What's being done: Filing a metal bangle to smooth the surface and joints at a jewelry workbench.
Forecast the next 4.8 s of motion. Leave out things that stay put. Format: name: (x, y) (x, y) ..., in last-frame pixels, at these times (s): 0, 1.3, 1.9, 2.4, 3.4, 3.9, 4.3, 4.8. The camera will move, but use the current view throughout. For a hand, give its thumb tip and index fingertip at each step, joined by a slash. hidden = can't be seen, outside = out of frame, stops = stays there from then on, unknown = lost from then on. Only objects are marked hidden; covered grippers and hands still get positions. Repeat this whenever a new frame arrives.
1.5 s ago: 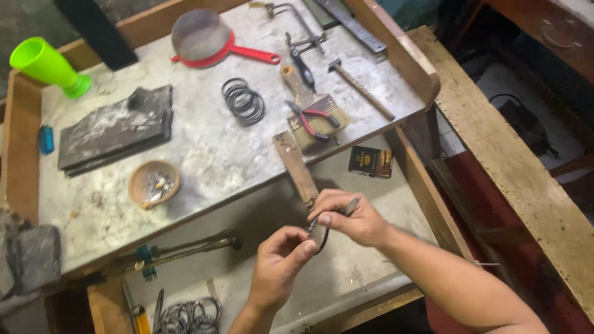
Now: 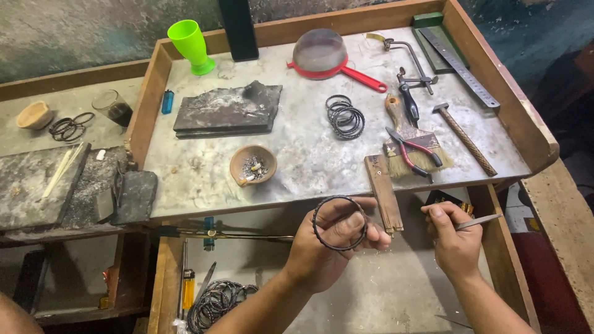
flat metal hand file: (471, 223) (433, 234) (449, 243) (431, 226) (436, 223) (438, 223) (436, 227) (415, 230)
dark patterned metal bangle: (340, 224) (407, 241) (401, 228) (402, 229) (414, 229) (418, 229) (417, 228) (387, 228)
left hand: (360, 219)/(376, 205) (419, 258)/(424, 221) (409, 252)/(404, 216) (409, 250)/(407, 217) (415, 249)/(425, 217) (417, 251)/(428, 214) (420, 248)/(426, 213) (396, 252)/(393, 213)
right hand: (436, 209)/(425, 211) (403, 226)/(401, 228) (466, 247)/(461, 237) (437, 227)/(446, 224) (429, 230)/(439, 229) (434, 224)/(442, 222) (425, 235)/(436, 232) (425, 231)/(435, 229)

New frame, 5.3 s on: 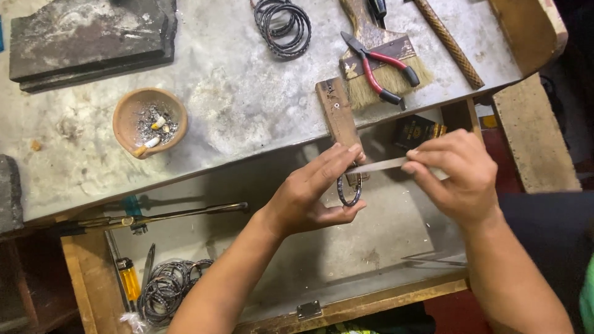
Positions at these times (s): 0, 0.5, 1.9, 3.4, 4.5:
flat metal hand file: (388, 164) (432, 161) (443, 205) (387, 169) (365, 185)
dark patterned metal bangle: (349, 183) (353, 195) (362, 190) (347, 177) (348, 181)
left hand: (364, 204)/(355, 151) (376, 222)/(354, 178) (370, 207)/(369, 172) (364, 199)/(348, 151) (368, 192)/(355, 154)
right hand: (401, 164)/(412, 159) (406, 182)/(385, 169) (378, 206)/(369, 199) (399, 171)/(397, 160) (373, 184)/(376, 172)

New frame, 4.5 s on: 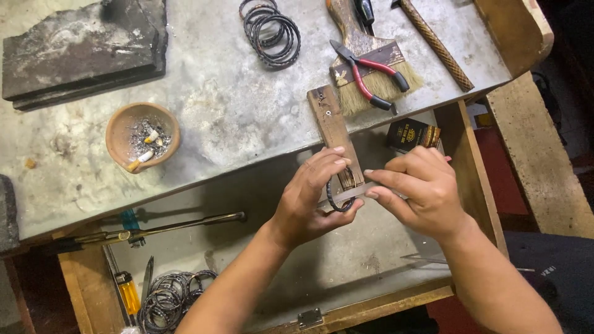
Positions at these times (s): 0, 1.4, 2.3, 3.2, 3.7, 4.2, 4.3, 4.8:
flat metal hand file: (360, 190) (363, 186) (363, 186) (379, 167) (415, 171) (414, 177) stops
dark patterned metal bangle: (342, 188) (343, 188) (343, 187) (343, 183) (373, 200) (364, 205) (363, 209) (361, 210)
left hand: (362, 198)/(347, 161) (364, 201)/(347, 164) (363, 203)/(346, 162) (360, 197)/(346, 158) (386, 220)/(377, 189) (380, 224)/(362, 188) (380, 227)/(362, 192) (372, 223)/(361, 194)
right hand: (368, 190)/(371, 178) (370, 188)/(375, 169) (374, 188)/(377, 173) (389, 167)/(394, 160) (383, 211)/(385, 213) (377, 215)/(375, 206) (377, 217)/(374, 210) (372, 216)/(373, 214)

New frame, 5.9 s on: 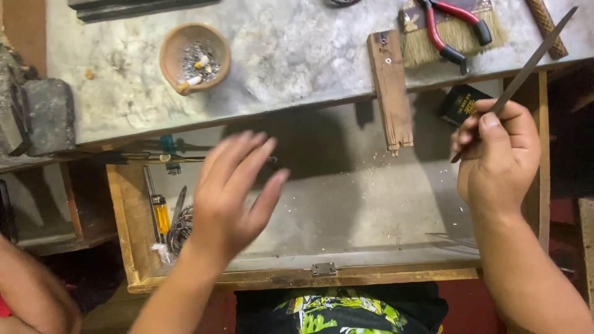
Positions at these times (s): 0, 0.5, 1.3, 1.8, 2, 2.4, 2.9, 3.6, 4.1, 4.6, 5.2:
flat metal hand file: (518, 80) (500, 86) (469, 107) (455, 115) (440, 111) (418, 121) (447, 166) (414, 158) (425, 154) (447, 138) (436, 142)
dark patterned metal bangle: hidden hidden (399, 146) (409, 161) (407, 157) (404, 159) (392, 154) (390, 156) (392, 156) (402, 151) (396, 152)
left hand: (284, 173)/(273, 146) (353, 43)/(343, 49) (367, 150)/(377, 148) (393, 184)/(396, 169) (393, 177)/(398, 168) (396, 172)/(395, 155) (407, 179)/(398, 131) (404, 175)/(399, 133) (406, 175)/(401, 133) (410, 164)/(417, 127) (409, 172)/(404, 122)
right hand: (487, 117)/(482, 109) (488, 113)/(478, 101) (428, 153)/(426, 147) (422, 150)/(409, 144) (417, 138)/(407, 134) (414, 139)/(409, 133) (481, 165)/(473, 155) (428, 154)/(427, 153) (454, 143)/(438, 144) (469, 137)/(464, 131) (460, 141)/(458, 135)

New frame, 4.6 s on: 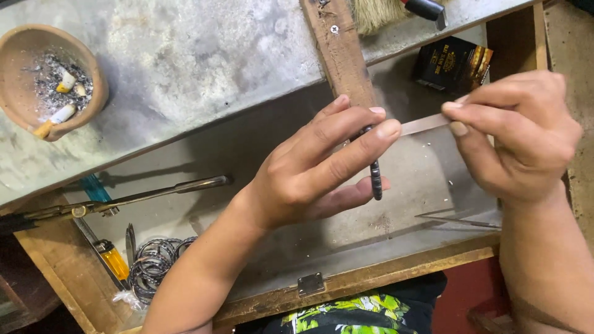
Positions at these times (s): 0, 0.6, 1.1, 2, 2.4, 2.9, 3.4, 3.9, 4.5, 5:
flat metal hand file: (427, 122) (414, 128) (416, 128) (392, 145) (418, 120) (467, 197) (478, 135) (409, 144) (397, 142) (415, 130)
dark patterned metal bangle: (372, 163) (364, 165) (368, 166) (364, 168) (368, 165) (388, 166) (393, 189) (359, 155) (351, 156) (354, 157)
left hand: (386, 176)/(387, 131) (386, 184)/(368, 128) (384, 182)/(381, 131) (382, 182)/(375, 133) (388, 181)/(379, 128) (415, 224)/(363, 148) (397, 235)/(411, 171) (381, 184)/(361, 150) (377, 181)/(349, 145) (377, 180)/(355, 149)
right hand: (456, 118)/(449, 110) (445, 123)/(440, 116) (439, 118)/(433, 115) (415, 135)/(409, 138) (455, 110)/(448, 105) (401, 186)/(396, 169) (409, 166)/(385, 151) (449, 137)/(435, 140) (440, 132)/(427, 131) (453, 119)/(448, 118)

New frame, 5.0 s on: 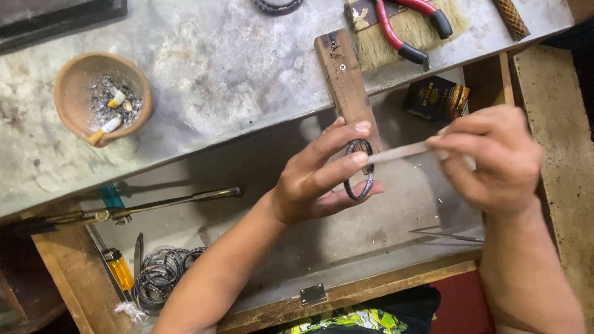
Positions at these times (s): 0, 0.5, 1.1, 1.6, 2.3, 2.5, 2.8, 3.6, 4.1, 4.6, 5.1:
flat metal hand file: (408, 150) (389, 162) (390, 164) (385, 165) (391, 161) (388, 163) (382, 166) (405, 142) (397, 154) (399, 152) (429, 139)
left hand: (378, 191)/(362, 162) (383, 192)/(373, 163) (382, 193)/(371, 168) (377, 193)/(353, 158) (380, 186)/(379, 165) (379, 188)/(373, 161) (375, 189)/(363, 161) (379, 186)/(360, 142) (375, 171)/(386, 146) (378, 174)/(383, 144) (380, 179)/(367, 140)
right hand: (439, 142)/(435, 141) (395, 167)/(407, 161) (397, 167)/(412, 161) (399, 167)/(416, 159) (389, 170)/(402, 161) (394, 166)/(408, 160) (391, 167)/(404, 162) (426, 145)/(439, 139) (401, 157)/(416, 151) (413, 154)/(421, 146) (452, 130)/(462, 135)

